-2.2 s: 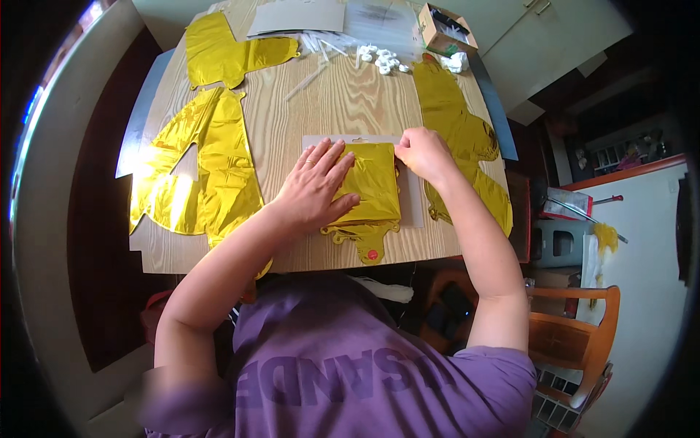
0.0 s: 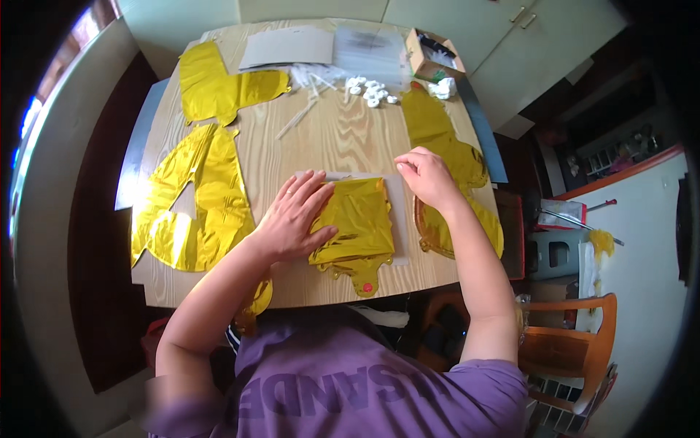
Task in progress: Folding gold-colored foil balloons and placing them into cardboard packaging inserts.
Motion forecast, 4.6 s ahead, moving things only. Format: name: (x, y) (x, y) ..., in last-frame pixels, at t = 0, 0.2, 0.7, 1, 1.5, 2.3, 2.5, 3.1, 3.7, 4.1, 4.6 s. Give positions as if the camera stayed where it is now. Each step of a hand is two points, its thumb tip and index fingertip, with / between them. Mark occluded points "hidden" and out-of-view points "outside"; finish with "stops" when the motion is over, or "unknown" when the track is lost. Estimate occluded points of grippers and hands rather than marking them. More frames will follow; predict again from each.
folded gold foil balloon: (354, 227) (355, 228) (345, 238) (345, 240) (344, 239) (345, 241) (346, 240) (341, 244) (340, 247) (342, 241) (341, 241)
left hand: (332, 227)/(328, 182) (334, 233)/(334, 185) (325, 250)/(321, 199) (324, 249)/(321, 200) (327, 247)/(323, 197) (321, 242)/(321, 189) (319, 241)/(321, 191) (313, 241)/(324, 193) (312, 243)/(321, 197) (307, 277)/(317, 226) (295, 247)/(296, 198)
right hand: (402, 164)/(400, 159) (411, 157)/(407, 152) (443, 99)/(448, 94) (437, 90)/(443, 88) (451, 93)/(451, 90) (349, 199)/(353, 189) (353, 199)/(359, 189) (355, 207)/(358, 197) (356, 209)/(357, 206) (357, 209)/(357, 205) (351, 205)/(353, 201)

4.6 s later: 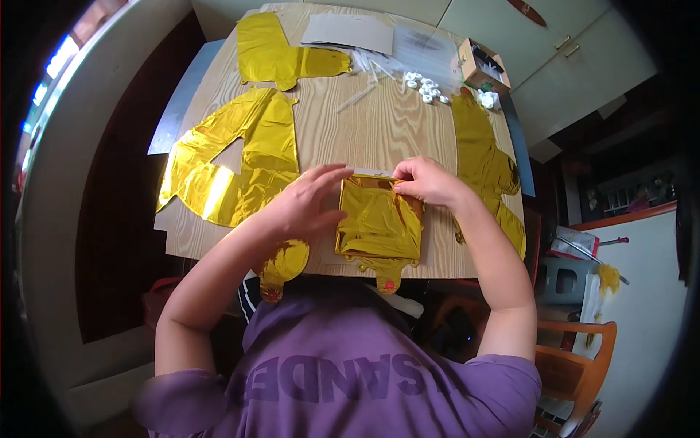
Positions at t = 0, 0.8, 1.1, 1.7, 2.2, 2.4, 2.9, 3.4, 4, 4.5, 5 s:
folded gold foil balloon: (380, 221) (389, 224) (389, 226) (393, 231) (390, 232) (389, 233) (391, 237) (393, 237) (391, 239) (388, 235) (385, 235)
left hand: (338, 217)/(348, 170) (358, 198)/(362, 181) (355, 200)/(357, 176) (363, 211)/(363, 177) (361, 196)/(360, 192) (362, 196)/(360, 191) (363, 201)/(360, 189) (363, 202)/(359, 186) (378, 222)/(381, 195) (378, 226)/(382, 193) (359, 195)/(361, 173)
right hand: (396, 188)/(397, 185) (408, 191)/(405, 190) (404, 192)/(400, 191) (406, 198)/(406, 199) (405, 199)/(404, 200) (407, 202)/(405, 203) (404, 204)/(403, 205) (405, 204)/(401, 200) (399, 201)/(396, 193) (399, 199)/(395, 187) (396, 197)/(392, 184)

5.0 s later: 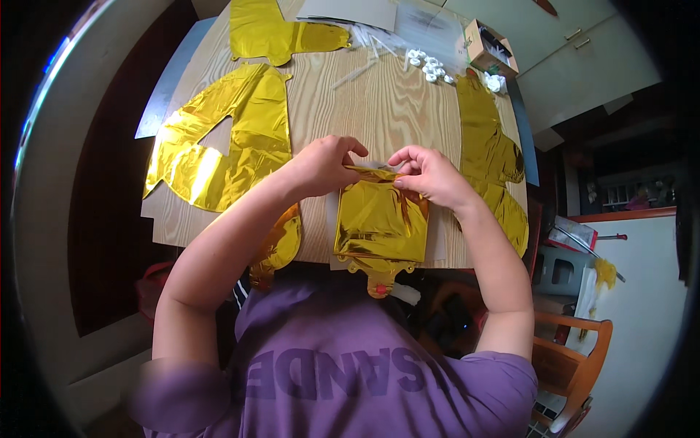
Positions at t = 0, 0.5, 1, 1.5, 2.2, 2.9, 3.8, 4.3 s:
folded gold foil balloon: (382, 220) (384, 219) (389, 205) stops
left hand: (355, 177)/(357, 154) (349, 178)/(349, 157) (360, 159)/(357, 136) (359, 159)/(355, 130) (358, 160)/(354, 129) (383, 212)/(398, 169) (375, 216)/(389, 172) (375, 216)/(386, 173)
right hand: (395, 181)/(391, 166) (396, 179)/(394, 165) (408, 169)/(410, 153) (409, 169)/(411, 157) (383, 196)/(397, 163) (381, 202)/(396, 166) (360, 272)/(372, 233) (368, 198)/(384, 162)

